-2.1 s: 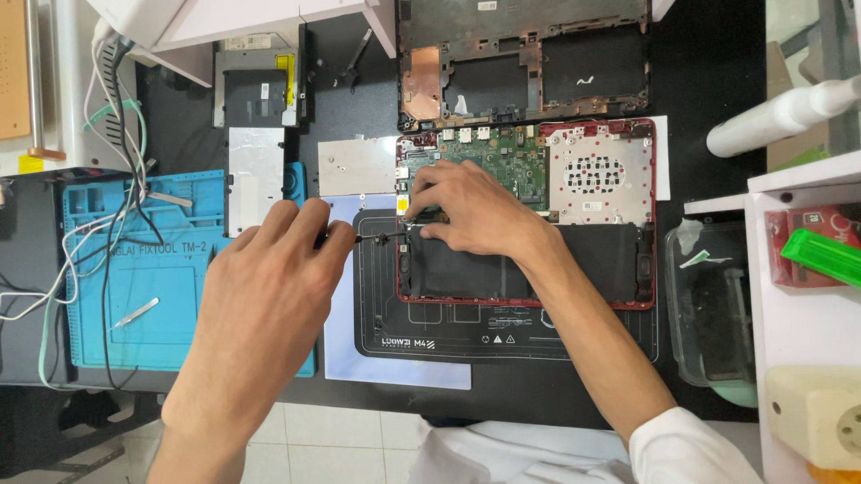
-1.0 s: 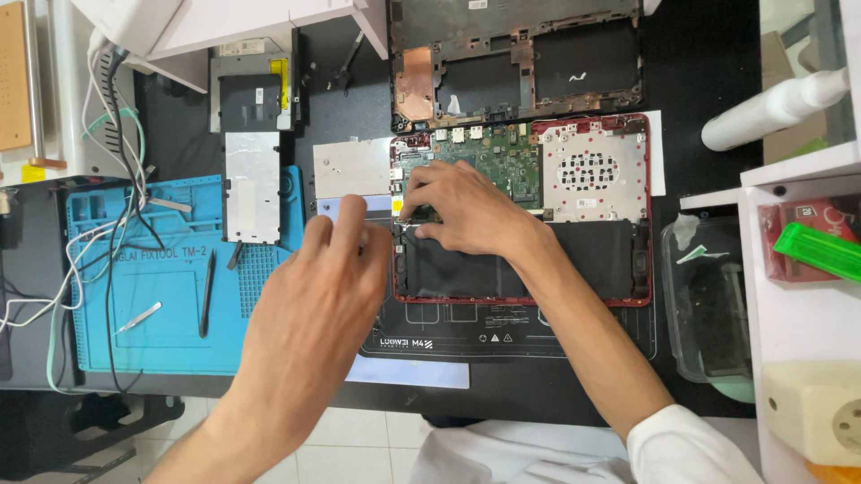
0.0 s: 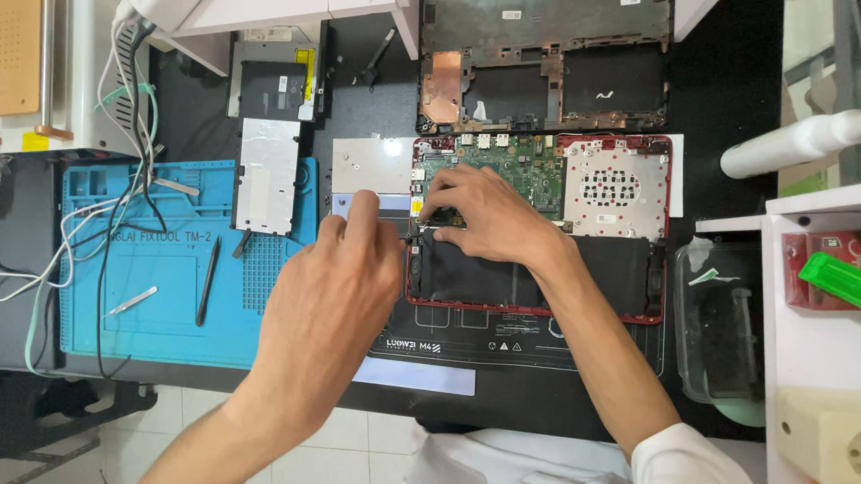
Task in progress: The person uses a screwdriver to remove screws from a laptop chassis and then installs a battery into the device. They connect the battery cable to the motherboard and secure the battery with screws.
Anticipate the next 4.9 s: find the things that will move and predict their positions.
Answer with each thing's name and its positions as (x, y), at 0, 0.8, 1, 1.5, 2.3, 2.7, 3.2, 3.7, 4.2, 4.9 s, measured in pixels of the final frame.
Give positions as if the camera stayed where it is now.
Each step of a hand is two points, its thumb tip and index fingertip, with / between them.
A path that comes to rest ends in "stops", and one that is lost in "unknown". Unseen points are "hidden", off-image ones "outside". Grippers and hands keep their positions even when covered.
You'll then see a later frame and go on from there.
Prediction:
black-handled precision screwdriver: (405, 237) (348, 202) (354, 198) (396, 179) (423, 176) (445, 170) (463, 229) (461, 230) (449, 205) (451, 206)
left hand: (394, 264)/(373, 243) (319, 204)/(316, 194) (325, 202)/(325, 191) (368, 180)/(366, 175) (385, 176)/(381, 158) (409, 176)/(406, 162) (434, 241)/(430, 223) (431, 239)/(429, 224) (416, 207)/(415, 203) (412, 191)/(408, 198)
right hand: (436, 243)/(426, 220) (435, 236)/(435, 212) (448, 215)/(448, 203) (500, 147)/(487, 118) (507, 201)/(491, 144) (528, 193)/(524, 169) (545, 240)/(545, 225) (549, 236)/(537, 228) (530, 211)/(526, 186) (536, 212)/(512, 190)

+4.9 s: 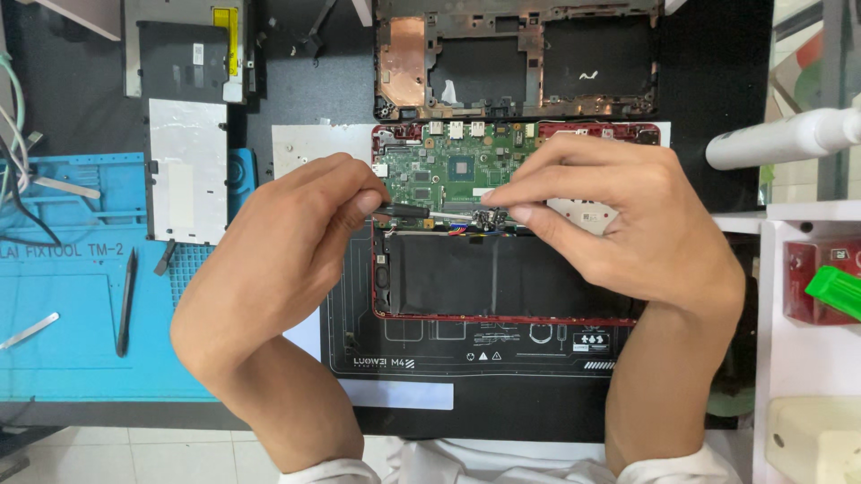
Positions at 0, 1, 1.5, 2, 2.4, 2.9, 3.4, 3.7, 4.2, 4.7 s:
black-handled precision screwdriver: (422, 212) (426, 213) (427, 205) (352, 209) (346, 211) (328, 243) (306, 275) (328, 269) (370, 267) (369, 265)
left hand: (372, 196)/(367, 203) (370, 212)/(368, 206) (371, 206)/(369, 200) (305, 215)/(291, 203) (295, 219)/(279, 210) (282, 263)/(264, 242) (288, 283)/(268, 286) (315, 267)/(302, 261) (333, 281)/(328, 260) (343, 292)/(341, 264)
right hand: (525, 217)/(497, 193) (504, 223)/(504, 197) (507, 217)/(505, 199) (555, 170)/(560, 148) (539, 187)/(551, 165) (483, 208)/(479, 181) (407, 249)/(399, 229) stops

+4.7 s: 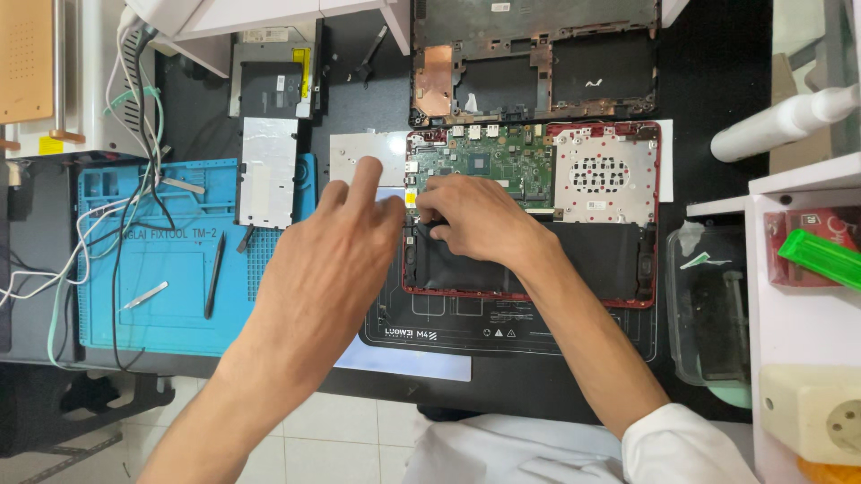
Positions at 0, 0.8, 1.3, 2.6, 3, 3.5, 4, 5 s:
black-handled precision screwdriver: (395, 227) (393, 226) (333, 215) (294, 291) (305, 291) (346, 290) (343, 293) (351, 255)
left hand: (373, 245)/(373, 222) (372, 241)/(351, 228) (308, 225)/(296, 218) (283, 310)/(282, 315) (293, 311)/(287, 311) (330, 309)/(319, 305) (325, 312)/(317, 306) (333, 268)/(319, 274)
right hand: (436, 237)/(434, 221) (436, 236)/(433, 222) (411, 220)/(414, 210) (405, 226)/(395, 202) (404, 226)/(395, 200) (414, 227)/(407, 216) (423, 225)/(407, 210) (445, 242)/(431, 228)

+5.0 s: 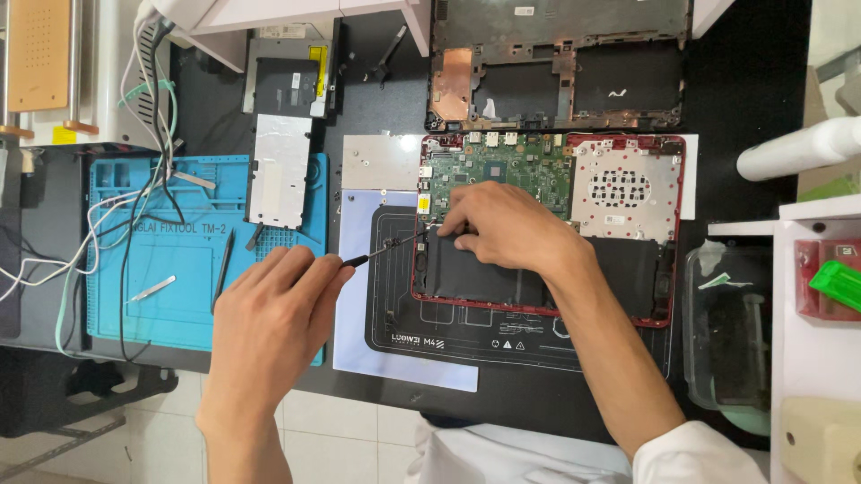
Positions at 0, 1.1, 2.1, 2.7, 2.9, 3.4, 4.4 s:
black-handled precision screwdriver: (365, 258) (380, 241) (368, 244) (373, 246) (374, 245) (376, 246) (381, 242)
left hand: (346, 271)/(332, 277) (361, 258)/(347, 250) (350, 262)/(333, 258) (352, 265)/(340, 255) (352, 263)/(342, 253) (354, 264)/(342, 255) (356, 264)/(358, 241)
right hand: (460, 247)/(446, 232) (440, 239)/(432, 225) (436, 237)/(436, 224) (434, 240)/(439, 226) (434, 239)/(437, 227) (438, 241)/(442, 230) (447, 237)/(445, 225)

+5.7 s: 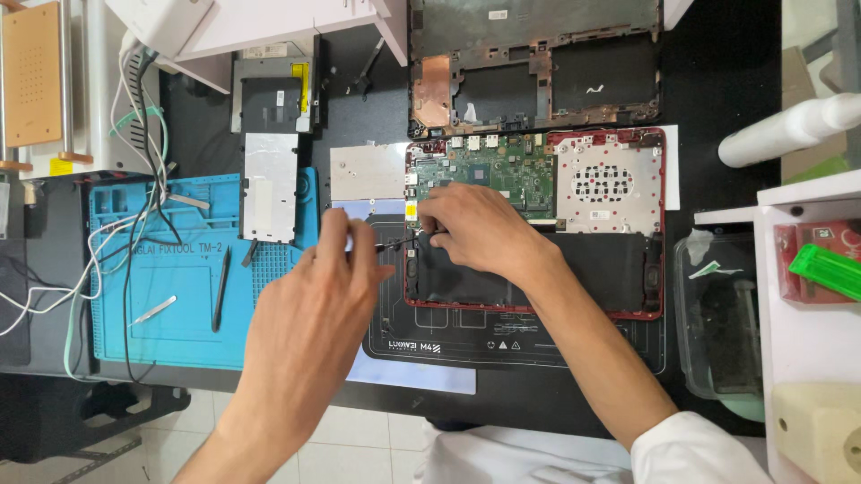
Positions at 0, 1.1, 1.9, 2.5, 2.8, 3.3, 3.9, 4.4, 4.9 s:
black-handled precision screwdriver: (382, 247) (415, 233) (307, 286) (315, 284) (324, 290) (340, 295) (342, 301) (349, 295) (594, 238)
left hand: (354, 280)/(356, 255) (385, 276)/(380, 251) (291, 304)/(289, 303) (297, 301)/(295, 298) (304, 308)/(301, 302) (317, 311)/(315, 304) (319, 316)/(314, 308) (321, 303)/(312, 298) (574, 245)/(564, 242)
right hand: (436, 241)/(433, 231) (437, 243)/(436, 229) (438, 247)/(420, 239) (428, 247)/(423, 233) (418, 246)/(408, 208) (421, 241)/(416, 230) (426, 253)/(426, 243) (481, 194)/(476, 163) (531, 306)/(554, 245)

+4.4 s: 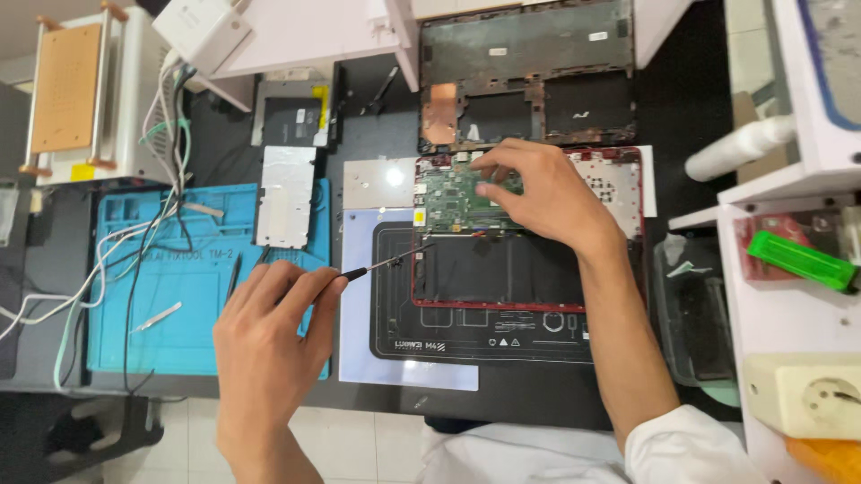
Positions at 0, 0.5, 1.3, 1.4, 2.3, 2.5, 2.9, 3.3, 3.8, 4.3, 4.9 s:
black-handled precision screwdriver: (362, 272) (579, 216) hidden hidden hidden hidden hidden hidden (615, 212) (399, 280) (286, 293)
left hand: (336, 278)/(329, 272) (563, 223)/(554, 219) (626, 245)/(650, 223) (637, 250)/(652, 219) (676, 264)/(663, 238) (697, 282)/(681, 260) (673, 267)/(686, 238) (689, 264)/(677, 235) (583, 224)/(601, 198) (374, 285)/(375, 275) (271, 309)/(267, 303)
right hand: (478, 192)/(473, 165) (521, 297)/(541, 240) (521, 299)/(537, 258) (521, 301)/(536, 264) (524, 299)/(545, 259) (518, 302)/(542, 264) (521, 303)/(546, 262) (528, 300)/(558, 255) (548, 290)/(570, 262) (491, 274)/(489, 257) (378, 240)/(375, 231)

